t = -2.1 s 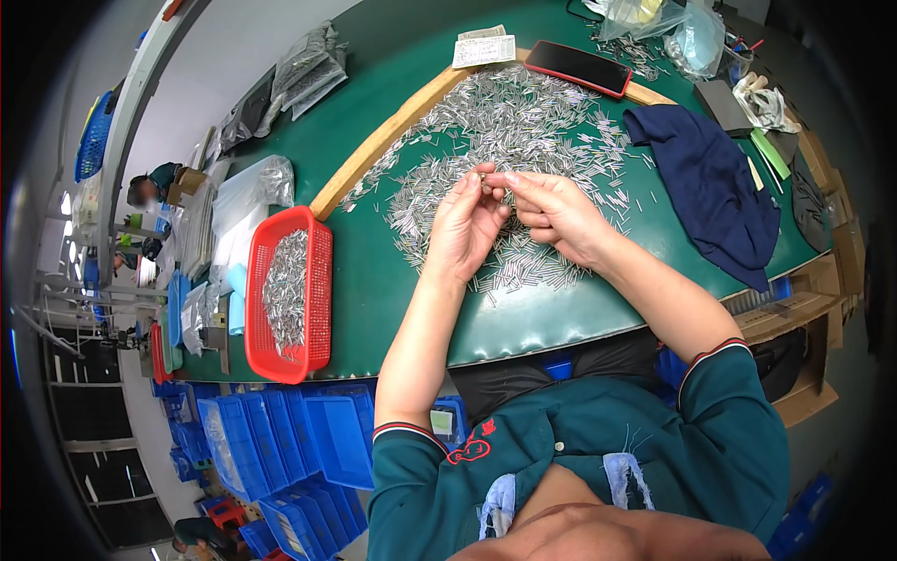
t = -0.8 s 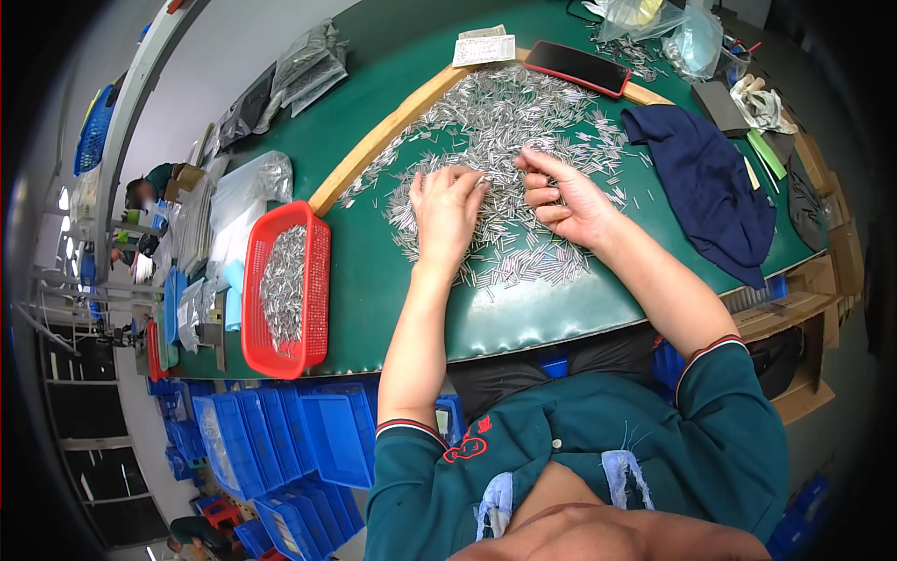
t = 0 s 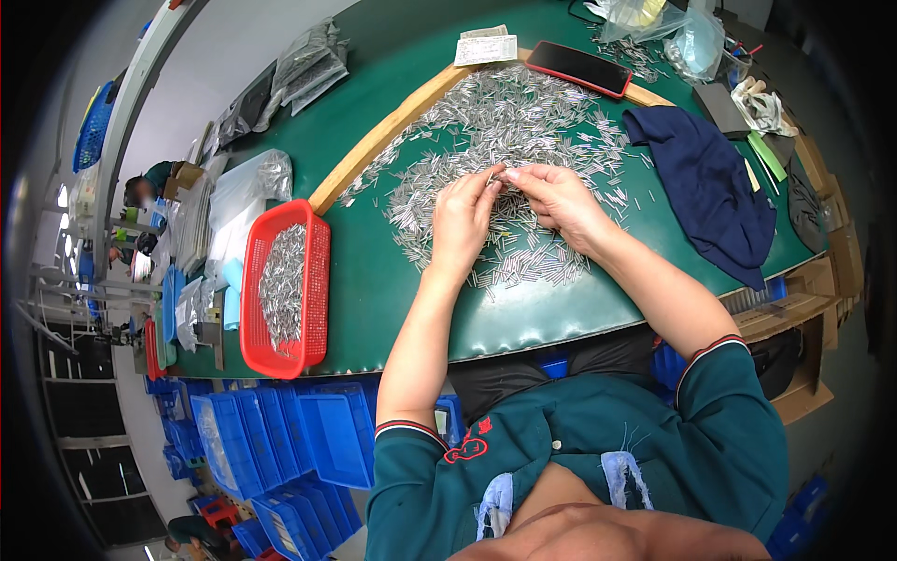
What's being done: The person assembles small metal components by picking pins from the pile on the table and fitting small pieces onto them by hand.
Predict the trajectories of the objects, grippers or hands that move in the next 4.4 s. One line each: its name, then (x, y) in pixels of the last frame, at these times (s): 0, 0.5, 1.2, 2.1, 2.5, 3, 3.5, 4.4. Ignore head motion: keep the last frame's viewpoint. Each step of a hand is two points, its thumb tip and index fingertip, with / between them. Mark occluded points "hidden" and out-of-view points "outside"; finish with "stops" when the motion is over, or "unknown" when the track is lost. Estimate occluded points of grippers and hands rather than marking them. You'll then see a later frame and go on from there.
left hand: (498, 187)/(501, 168) (499, 182)/(501, 160) (498, 181)/(500, 156) (514, 194)/(509, 160) (514, 194)/(510, 161) (525, 201)/(511, 167) (517, 191)/(508, 172) (515, 193)/(512, 168)

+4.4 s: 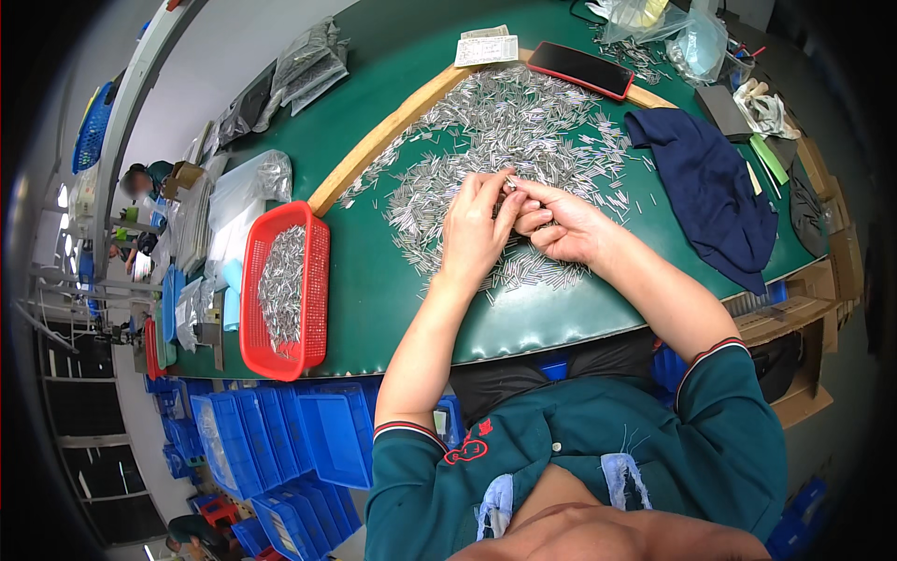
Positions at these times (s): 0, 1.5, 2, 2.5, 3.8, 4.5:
left hand: (515, 195)/(512, 170) (498, 189)/(495, 178) (500, 190)/(503, 170) (501, 187)/(503, 162) (508, 199)/(508, 171) (516, 205)/(509, 180)
right hand: (518, 180)/(516, 192) (512, 180)/(512, 193) (511, 177)/(508, 185) (516, 174)/(502, 178) (504, 190)/(507, 188) (518, 179)/(511, 196)

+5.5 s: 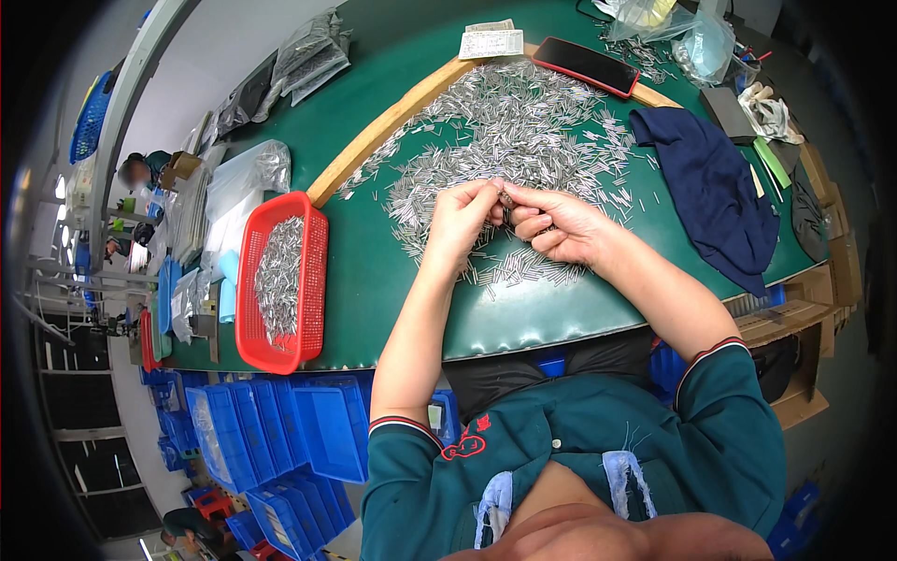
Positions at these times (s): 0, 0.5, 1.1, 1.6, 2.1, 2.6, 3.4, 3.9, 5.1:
bunch of small metal pins: (505, 198) (506, 198) (529, 200) (515, 188) (509, 175) (567, 169) (504, 176) stops
left hand: (498, 182)/(508, 197) (498, 181)/(510, 201) (507, 181)/(512, 175) (502, 178)/(508, 169) (505, 183)/(495, 149) (520, 217)/(493, 177) (501, 182)/(503, 166) (506, 187)/(512, 166) (499, 175)/(504, 158)
right hand: (510, 185)/(512, 201) (510, 184)/(512, 203) (522, 175)/(516, 192) (526, 170)/(513, 189) (517, 173)/(516, 190) (565, 124)/(538, 145) (516, 172)/(512, 183) (516, 170)/(519, 180) (520, 160)/(506, 171)

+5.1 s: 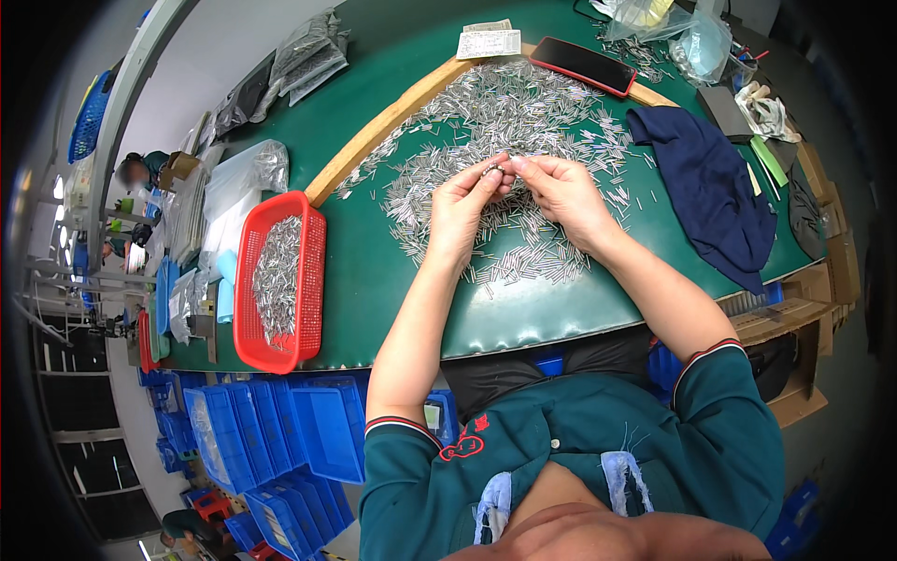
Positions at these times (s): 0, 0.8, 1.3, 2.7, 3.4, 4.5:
bunch of small metal pins: (502, 168) (515, 173) (515, 175) (507, 177) (513, 176) (545, 192)
left hand: (497, 174)/(502, 157) (509, 184)/(510, 160) (504, 183)/(507, 167) (507, 190)/(508, 164) (514, 190)/(514, 161) (498, 179)/(499, 151)
right hand: (518, 159)/(504, 170) (522, 162)/(516, 185) (521, 164)/(519, 180) (504, 181)/(503, 180) (521, 170)/(522, 183) (526, 156)/(525, 177)

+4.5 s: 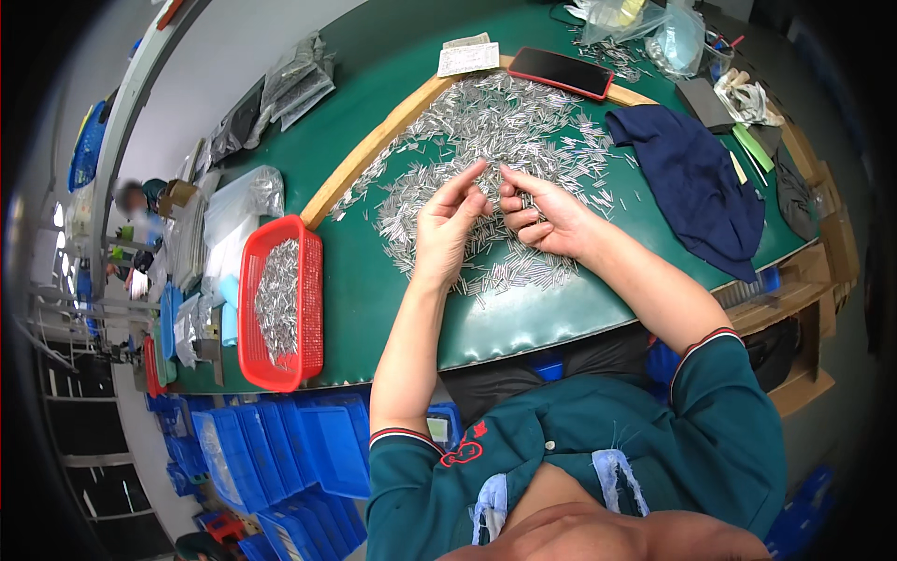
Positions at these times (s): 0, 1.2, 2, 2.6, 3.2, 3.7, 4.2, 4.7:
bunch of small metal pins: (528, 202) (485, 206) (510, 217) (570, 146) (581, 140) (560, 139) (547, 153) (544, 159)
left hand: (481, 193)/(481, 167) (482, 209)/(470, 154) (497, 209)/(485, 171) (469, 180)/(461, 161) (531, 186)/(481, 146) (477, 163)/(457, 158) (431, 137)/(450, 164) (446, 150)/(454, 155)
right hand: (508, 168)/(508, 189) (491, 199)/(492, 207) (490, 193)/(488, 205) (578, 105)/(563, 124) (595, 103)/(584, 119) (571, 104)/(563, 122) (539, 114)/(535, 131) (533, 119)/(531, 137)

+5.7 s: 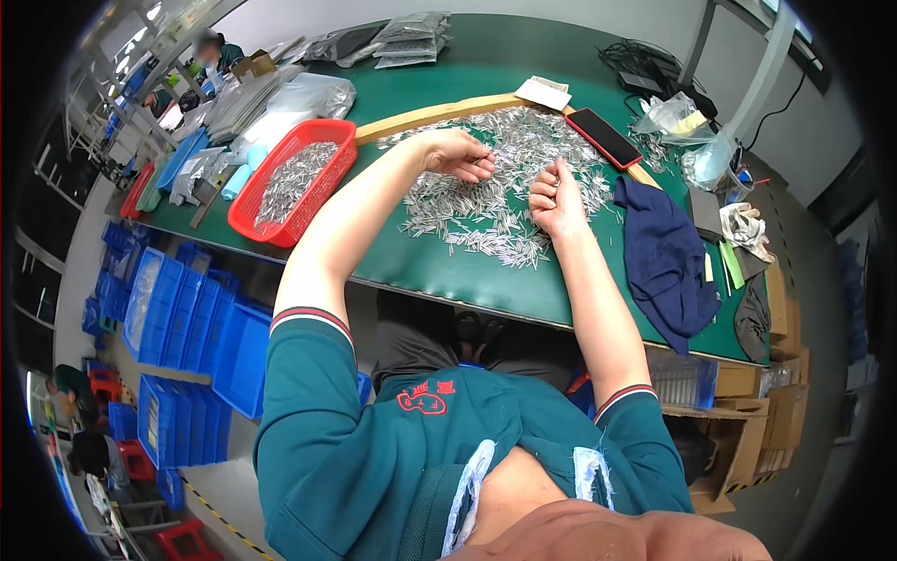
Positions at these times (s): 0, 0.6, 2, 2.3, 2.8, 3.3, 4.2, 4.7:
bunch of small metal pins: (554, 185) (550, 184) (511, 179) (506, 176) (505, 176) (506, 176) (515, 185) (517, 184)
left hand: (493, 145)/(494, 160) (490, 145)/(493, 147) (505, 186)/(512, 173) (504, 182)/(512, 174) (504, 182)/(513, 167) (505, 183)/(516, 169) (507, 195)/(516, 173) (506, 197)/(515, 175)
right hand: (561, 157)/(554, 168) (557, 154)/(538, 158) (519, 177)/(515, 189) (525, 175)/(513, 184) (518, 176)/(511, 177) (518, 178)/(509, 177) (526, 177)/(519, 189) (526, 178)/(518, 188)

